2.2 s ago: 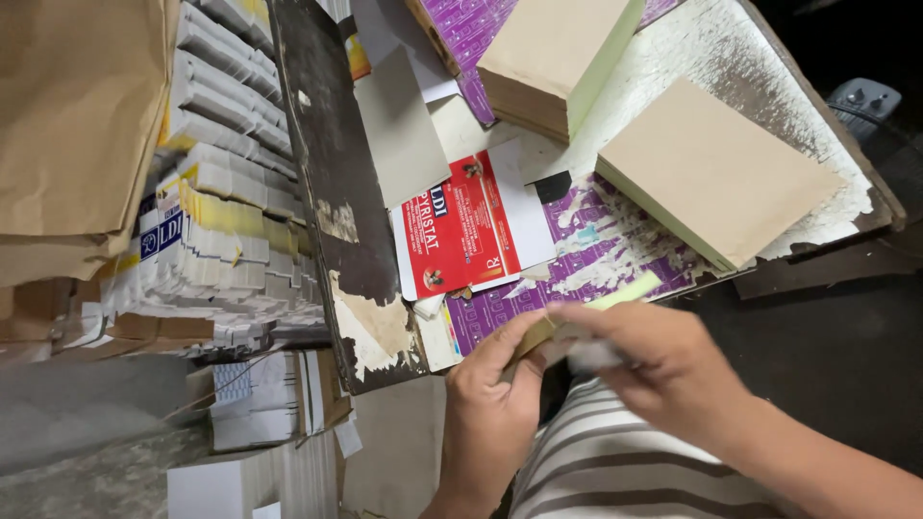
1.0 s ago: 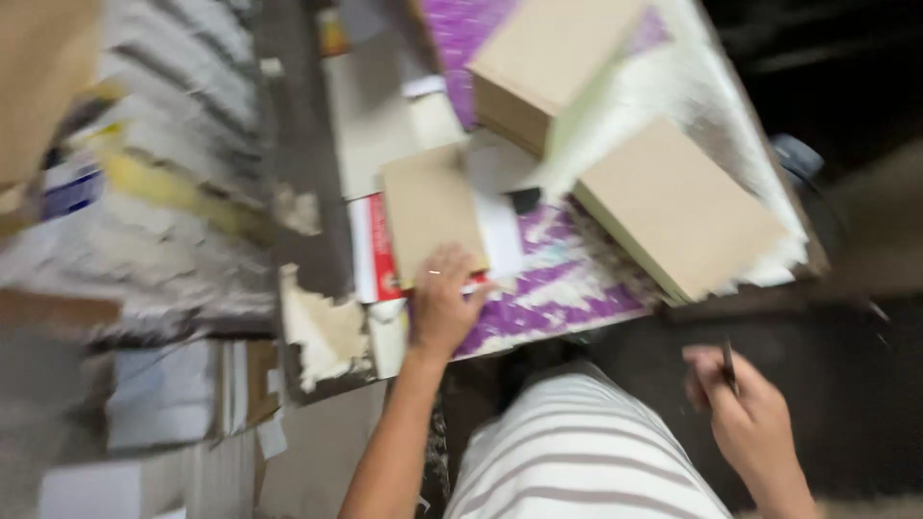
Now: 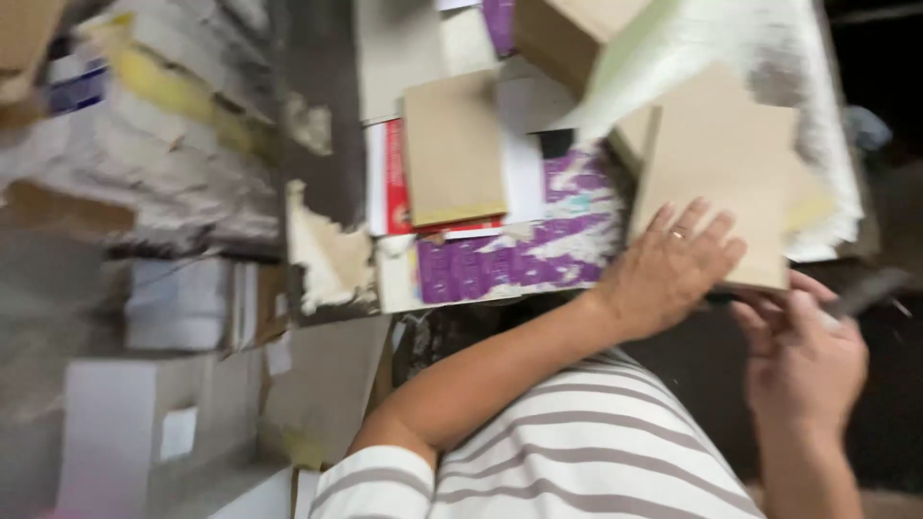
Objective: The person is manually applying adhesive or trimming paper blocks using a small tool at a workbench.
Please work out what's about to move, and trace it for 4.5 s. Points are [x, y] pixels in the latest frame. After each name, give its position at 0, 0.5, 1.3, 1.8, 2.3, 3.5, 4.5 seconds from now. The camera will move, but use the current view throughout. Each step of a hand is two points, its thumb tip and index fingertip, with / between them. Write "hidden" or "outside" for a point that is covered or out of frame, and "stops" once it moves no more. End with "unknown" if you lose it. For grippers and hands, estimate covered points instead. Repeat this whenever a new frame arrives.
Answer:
utility knife: [854, 300] [664, 292] [599, 298] [583, 287] [583, 285] [587, 290] [592, 301]
brown-covered paper pad: [714, 195] [605, 201] [604, 205] [603, 209] [600, 205] [596, 221] [594, 219]
left hand: [695, 286]/[718, 240] [578, 275]/[585, 241] [568, 276]/[572, 243] [573, 278]/[574, 251] [567, 277]/[576, 245] [567, 285]/[577, 259] [555, 283]/[569, 247]
right hand: [801, 291]/[789, 276] [677, 314]/[648, 310] [618, 313]/[590, 319] [604, 300]/[577, 309] [605, 302]/[577, 310] [608, 301]/[587, 322] [614, 313]/[589, 331]

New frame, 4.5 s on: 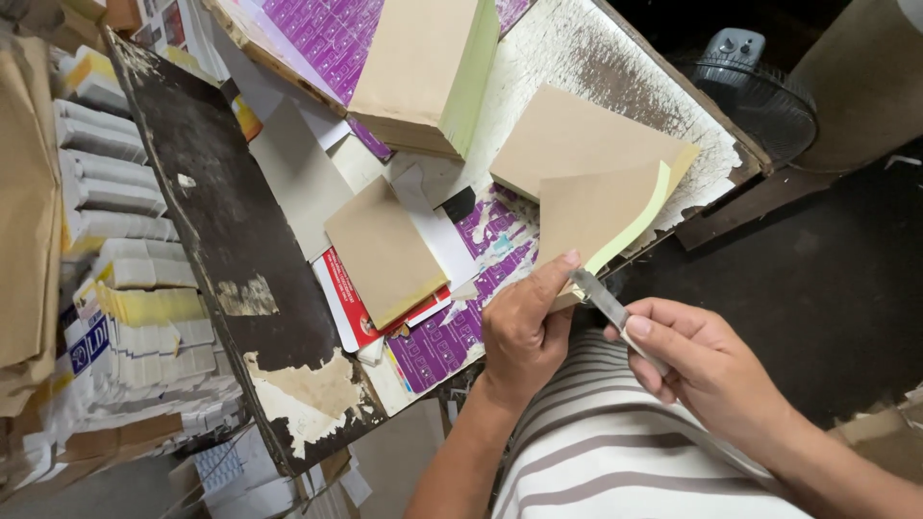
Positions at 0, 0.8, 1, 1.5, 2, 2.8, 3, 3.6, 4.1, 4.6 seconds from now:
utility knife: [610, 310] [607, 314] [613, 317] [615, 306] [633, 293] [851, 408] [918, 480] [649, 429] [885, 403] [805, 421]
brown-covered paper pad: [598, 223] [595, 229] [588, 228] [589, 232] [596, 239] [630, 373] [620, 405] [494, 397] [383, 294] [397, 214]
left hand: [567, 293]/[573, 256] [574, 293]/[573, 254] [571, 289]/[573, 251] [580, 292]/[585, 253] [590, 295]/[598, 262] [618, 262]/[626, 222] [623, 261]/[643, 227] [583, 266]/[593, 228] [434, 212]/[448, 194] [476, 258]/[475, 234]
right hand: [635, 322]/[610, 342] [624, 319]/[593, 335] [631, 328]/[600, 341] [631, 314]/[600, 326] [618, 315]/[631, 289] [789, 389]/[772, 402] [845, 441]/[835, 423] [647, 423]/[638, 393] [809, 380]/[788, 388] [769, 421]/[763, 416]

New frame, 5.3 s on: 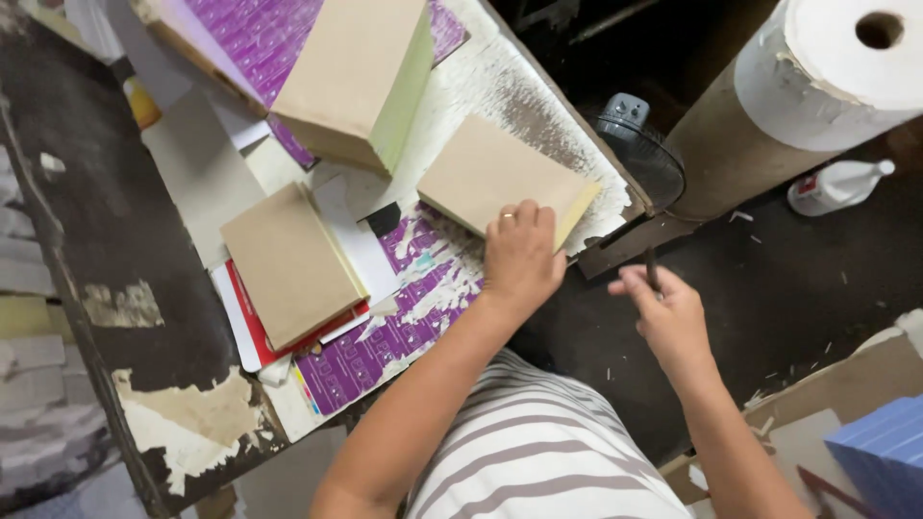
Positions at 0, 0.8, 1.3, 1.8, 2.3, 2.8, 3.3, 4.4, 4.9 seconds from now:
utility knife: [652, 271] [557, 261] [545, 249] [542, 264] [513, 271] [515, 272] [529, 286] [544, 274] [593, 274]
brown-covered paper pad: [505, 177] [468, 235] [463, 228] [470, 221] [474, 221] [478, 218] [485, 215] [483, 230] [489, 231]
left hand: [562, 254]/[547, 222] [488, 318]/[487, 297] [503, 304]/[497, 276] [493, 284]/[492, 253] [497, 285]/[497, 256] [504, 282]/[504, 259] [506, 277]/[505, 251] [510, 286]/[514, 256] [521, 273]/[516, 258]
right hand: [628, 277]/[621, 274] [546, 267]/[545, 273] [531, 262]/[533, 264] [555, 273]/[536, 268] [529, 274]/[516, 282] [533, 274]/[523, 284] [547, 290]/[535, 296] [533, 280]/[539, 280] [574, 280]/[577, 302]

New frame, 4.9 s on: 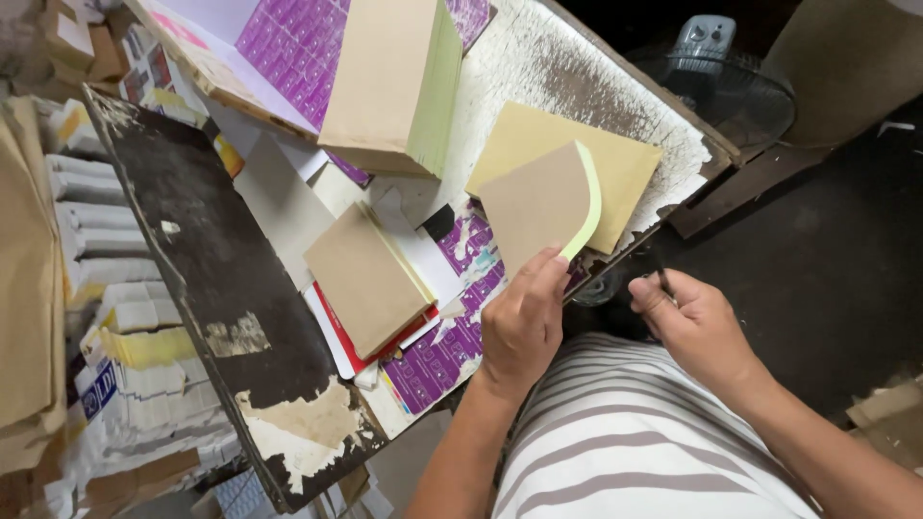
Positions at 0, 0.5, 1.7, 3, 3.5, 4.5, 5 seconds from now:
utility knife: [665, 284] [659, 233] [659, 356] [579, 361] [583, 361] [573, 376] [579, 378]
brown-covered paper pad: [539, 213] [574, 225] [598, 297] [600, 306] [600, 309] [579, 298] [529, 275]
left hand: [563, 273]/[555, 258] [594, 318]/[601, 292] [554, 345]/[539, 303] [523, 351]/[541, 308] [520, 354]/[547, 308] [521, 350]/[523, 307] [519, 330]/[502, 285]
right hand: [638, 286]/[636, 311] [626, 249]/[624, 252] [672, 390]/[653, 373] [605, 373]/[593, 394] [599, 365]/[583, 388] [594, 383]/[569, 400] [599, 385]/[574, 405]

